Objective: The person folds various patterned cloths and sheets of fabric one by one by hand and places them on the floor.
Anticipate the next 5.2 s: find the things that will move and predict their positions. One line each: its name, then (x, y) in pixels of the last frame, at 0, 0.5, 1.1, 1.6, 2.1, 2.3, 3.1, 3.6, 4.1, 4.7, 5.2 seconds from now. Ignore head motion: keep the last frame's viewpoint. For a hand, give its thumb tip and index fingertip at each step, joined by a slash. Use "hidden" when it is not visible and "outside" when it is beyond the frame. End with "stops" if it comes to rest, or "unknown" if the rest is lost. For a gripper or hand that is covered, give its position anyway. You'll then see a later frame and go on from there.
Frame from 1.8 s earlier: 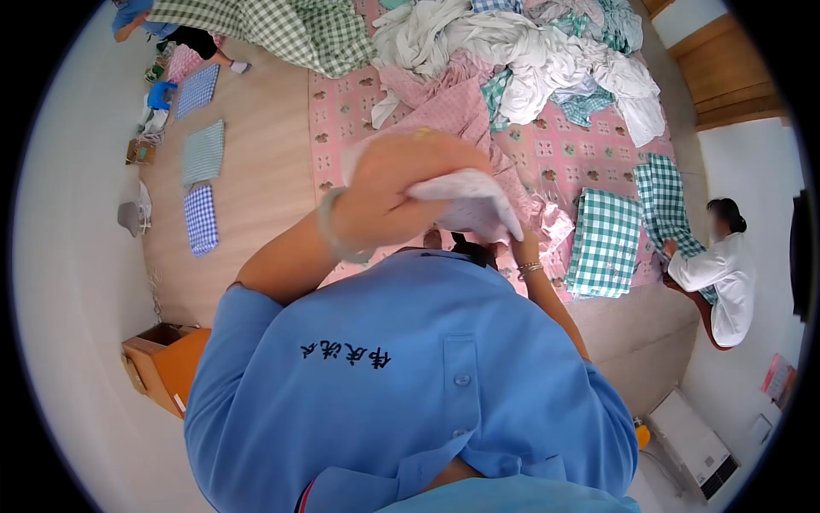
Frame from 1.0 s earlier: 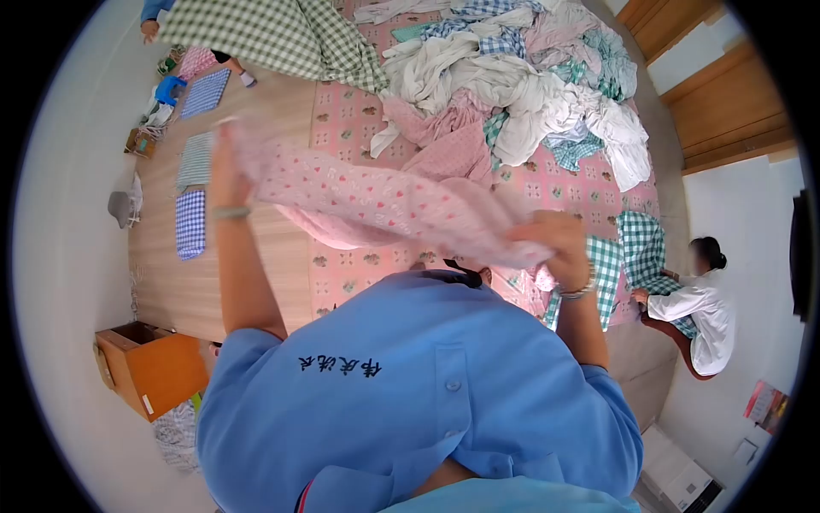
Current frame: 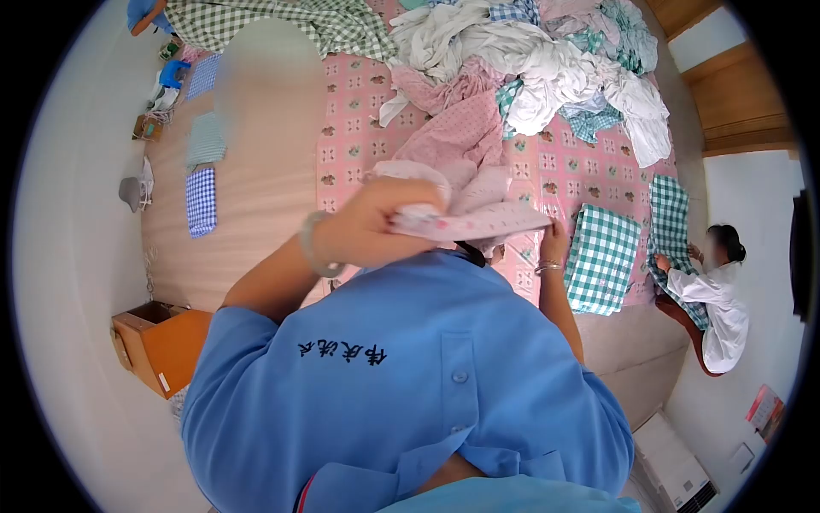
pink heart-patterned sheet: (455, 173) (466, 148) (506, 182) (528, 182) (441, 138) (446, 135) (474, 118) (489, 141) (454, 200) (448, 209) (466, 121)
left hand: (422, 240)/(426, 217) (367, 119)/(361, 112) (485, 261)/(487, 245) (480, 244)/(473, 225) (355, 52)/(396, 52) (370, 36)/(411, 37) (425, 15)/(460, 28) (261, 158)/(267, 156) (280, 279)/(282, 283) (272, 332)/(270, 333) (141, 76)/(157, 60)
right hand: (548, 221)/(548, 217) (567, 156)/(559, 143) (502, 253)/(495, 247) (541, 208)/(540, 202) (514, 202)/(493, 217) (512, 202)/(501, 198) (559, 170)/(554, 170) (678, 287)/(684, 283) (641, 326)/(641, 324) (619, 358)/(618, 360) (689, 170)/(693, 167)

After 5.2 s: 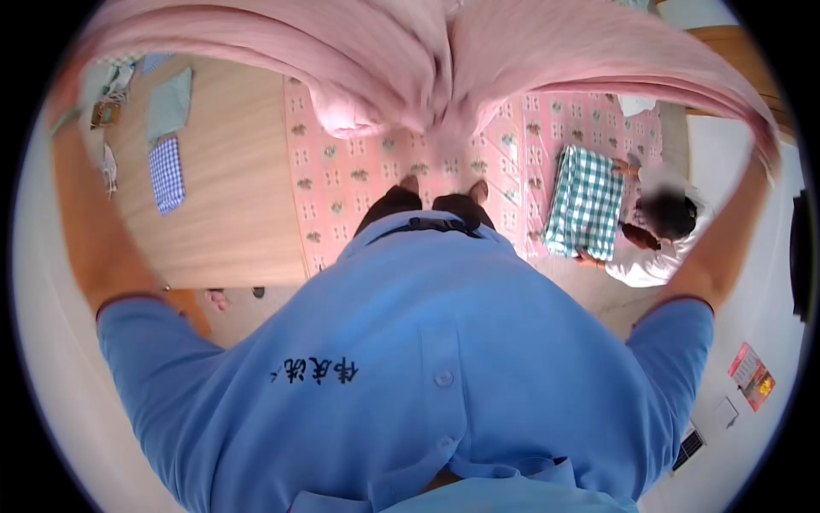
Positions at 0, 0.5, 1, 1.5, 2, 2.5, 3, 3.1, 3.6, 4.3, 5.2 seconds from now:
pink heart-patterned sheet: (436, 64) (591, 266) (517, 201) (464, 239) (373, 269) (372, 269) (378, 280) (382, 281) (379, 273) (449, 335) (482, 284)
right hand: (695, 134)/(699, 131) (778, 297)/(778, 290) (598, 211)/(595, 205) (476, 308)/(466, 308) (410, 380)/(399, 374) (412, 349)/(400, 356) (400, 327)/(398, 323) (397, 327)/(396, 322) (388, 319)/(387, 312) (682, 493)/(685, 484) (689, 405)/(694, 395)

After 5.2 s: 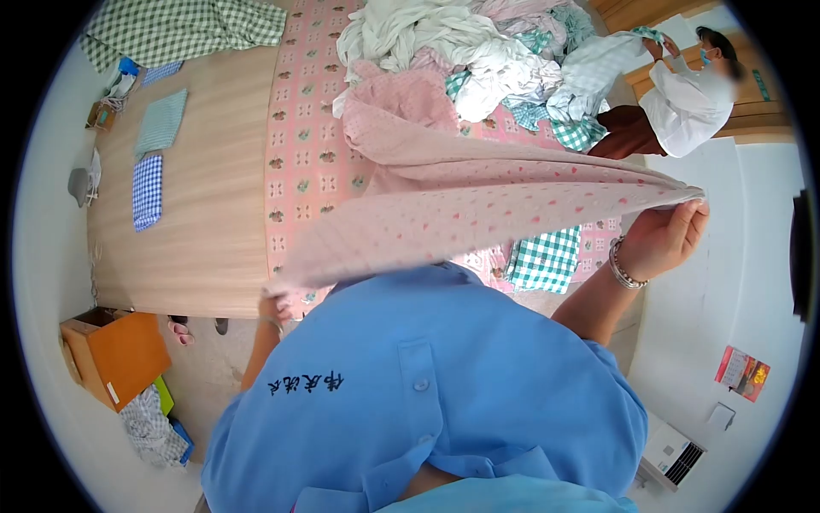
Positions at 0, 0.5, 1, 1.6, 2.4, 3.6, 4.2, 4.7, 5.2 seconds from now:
pink heart-patterned sheet: (461, 192) (436, 194) (459, 179) (511, 138) (441, 183) (454, 224) (419, 211) (668, 265) (379, 198)
left hand: (269, 284)/(273, 282) (278, 310)/(272, 307) (340, 188)/(332, 188) (524, 196)/(527, 188) (404, 221)/(409, 193) (303, 246)/(301, 238) (273, 255)/(272, 259) (698, 230)/(707, 216) (128, 146)/(133, 141)
right hand: (696, 206)/(693, 193) (595, 217)/(592, 224) (523, 234)/(521, 236) (548, 187)/(549, 177) (597, 194)/(581, 185) (754, 298)/(741, 285) (511, 300)/(501, 306) (655, 450)/(663, 440) (600, 268)/(593, 259)

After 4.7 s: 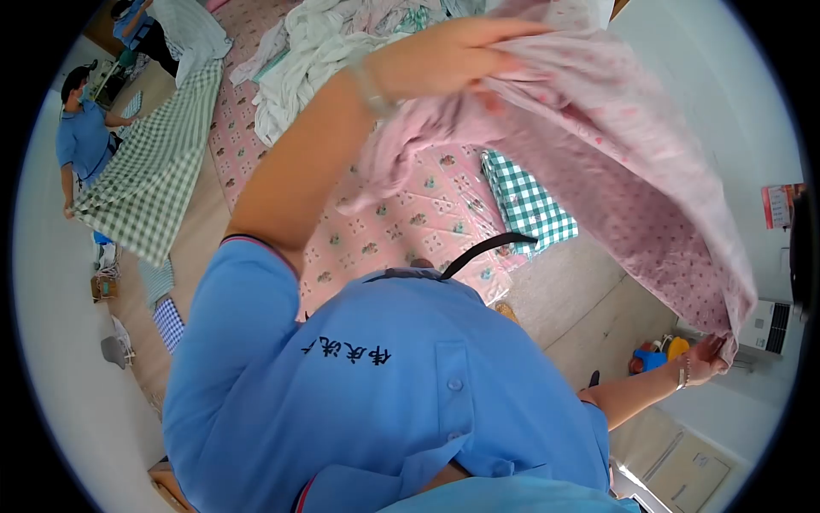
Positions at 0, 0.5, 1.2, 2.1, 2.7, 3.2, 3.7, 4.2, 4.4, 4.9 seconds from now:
pink heart-patterned sheet: (596, 141) (248, 271) (240, 275) (211, 230) (192, 281) (199, 300) (199, 282) (175, 231) (201, 262) (177, 190)
left hand: (527, 68)/(548, 43) (122, 309)/(124, 304) (186, 292)/(191, 289) (70, 275)/(81, 287) unknown
right hand: (727, 359)/(732, 341) (473, 208)/(464, 203) (231, 210)/(227, 205) (357, 174)/(353, 173) (316, 222)/(317, 221) (301, 241)/(302, 242) (358, 218)/(349, 220) (329, 167)/(325, 164) (350, 227)/(342, 228) (389, 62)/(397, 57)

